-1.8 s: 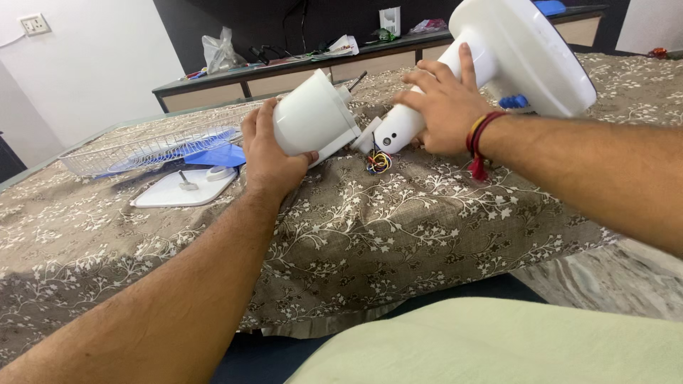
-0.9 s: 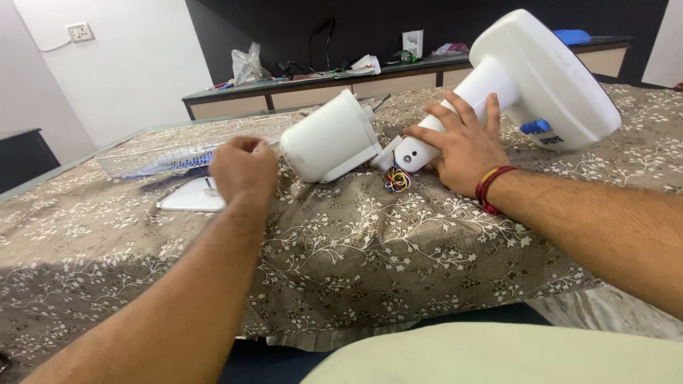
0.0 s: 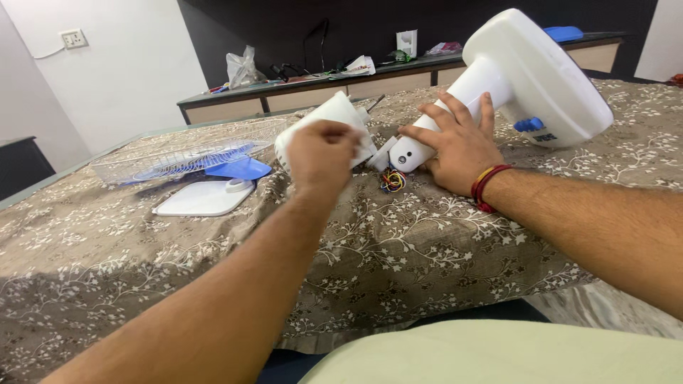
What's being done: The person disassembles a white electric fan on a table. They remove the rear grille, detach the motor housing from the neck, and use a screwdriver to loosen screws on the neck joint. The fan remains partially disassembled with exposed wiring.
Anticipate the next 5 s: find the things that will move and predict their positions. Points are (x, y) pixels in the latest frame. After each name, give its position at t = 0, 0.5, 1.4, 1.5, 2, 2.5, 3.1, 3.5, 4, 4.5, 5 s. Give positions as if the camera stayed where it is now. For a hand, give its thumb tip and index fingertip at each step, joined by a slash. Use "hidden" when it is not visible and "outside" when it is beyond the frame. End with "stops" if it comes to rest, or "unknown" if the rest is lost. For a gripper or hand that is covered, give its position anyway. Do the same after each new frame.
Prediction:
bolt with white plastic knob: (331, 173) (408, 161) (437, 133) (435, 137) (423, 146) (416, 148) (408, 150) (405, 152) (414, 150) stops
left hand: (358, 137)/(352, 135) (400, 157)/(399, 159) (361, 154)/(322, 100) (360, 154)/(322, 100) (354, 159)/(323, 103) (351, 159)/(323, 103) (396, 161)/(399, 138) (398, 162)/(400, 143) (396, 157)/(388, 155) (398, 156)/(395, 146) (397, 161)/(404, 147)
right hand: (430, 161)/(405, 134) (409, 176)/(407, 159) (433, 139)/(436, 131) (429, 139)/(426, 127) (420, 151)/(422, 144) (406, 162)/(419, 154) (411, 158)/(409, 147) (414, 154)/(413, 149) (418, 156)/(415, 140) (416, 154)/(417, 146) (418, 159)/(411, 147)

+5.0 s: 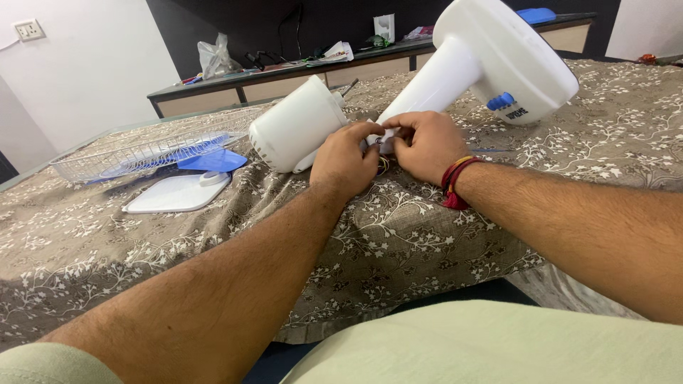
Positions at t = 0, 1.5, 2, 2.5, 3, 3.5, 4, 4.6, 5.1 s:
left hand: (374, 147)/(380, 132) (363, 154)/(366, 121) (362, 154)/(371, 127) (358, 154)/(371, 127) (355, 149)/(360, 112) (357, 149)/(367, 121) stops
right hand: (395, 144)/(388, 132) (385, 138)/(398, 125) (388, 118)/(380, 123) (380, 134)/(392, 132) (381, 144)/(383, 124) (389, 146)/(387, 136) (382, 127)/(387, 126) (384, 149)/(385, 133) (387, 130)/(384, 129)

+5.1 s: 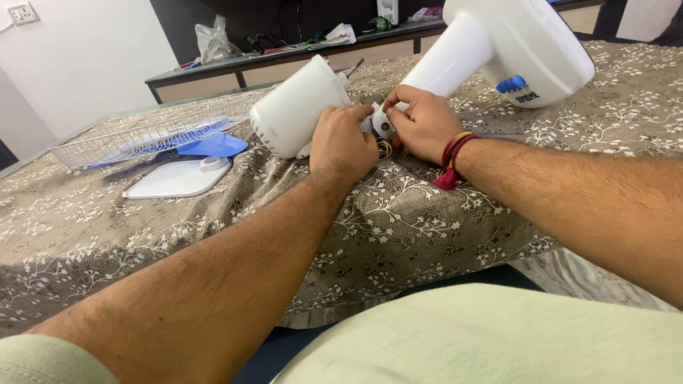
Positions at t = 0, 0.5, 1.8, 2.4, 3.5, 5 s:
right hand: (390, 113)/(386, 112) (391, 131)/(397, 114) (387, 116)/(402, 113) (388, 134)/(381, 118) (382, 109)/(397, 110) (388, 105)/(399, 120)

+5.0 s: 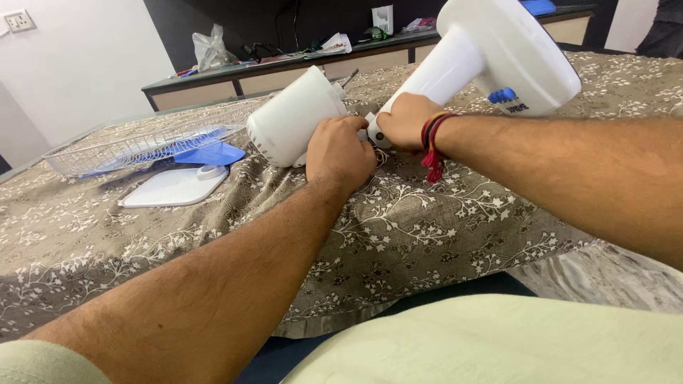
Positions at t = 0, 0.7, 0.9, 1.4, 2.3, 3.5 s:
left hand: (362, 142)/(364, 125) (361, 139)/(364, 126) (360, 140)/(362, 126) (360, 141)/(362, 125) (362, 146)/(362, 128) (324, 125)/(282, 72)
right hand: (385, 116)/(397, 131) (387, 120)/(389, 142) (388, 118)/(387, 133) (380, 130)/(404, 121) (376, 138)/(407, 134) (418, 102)/(423, 124)

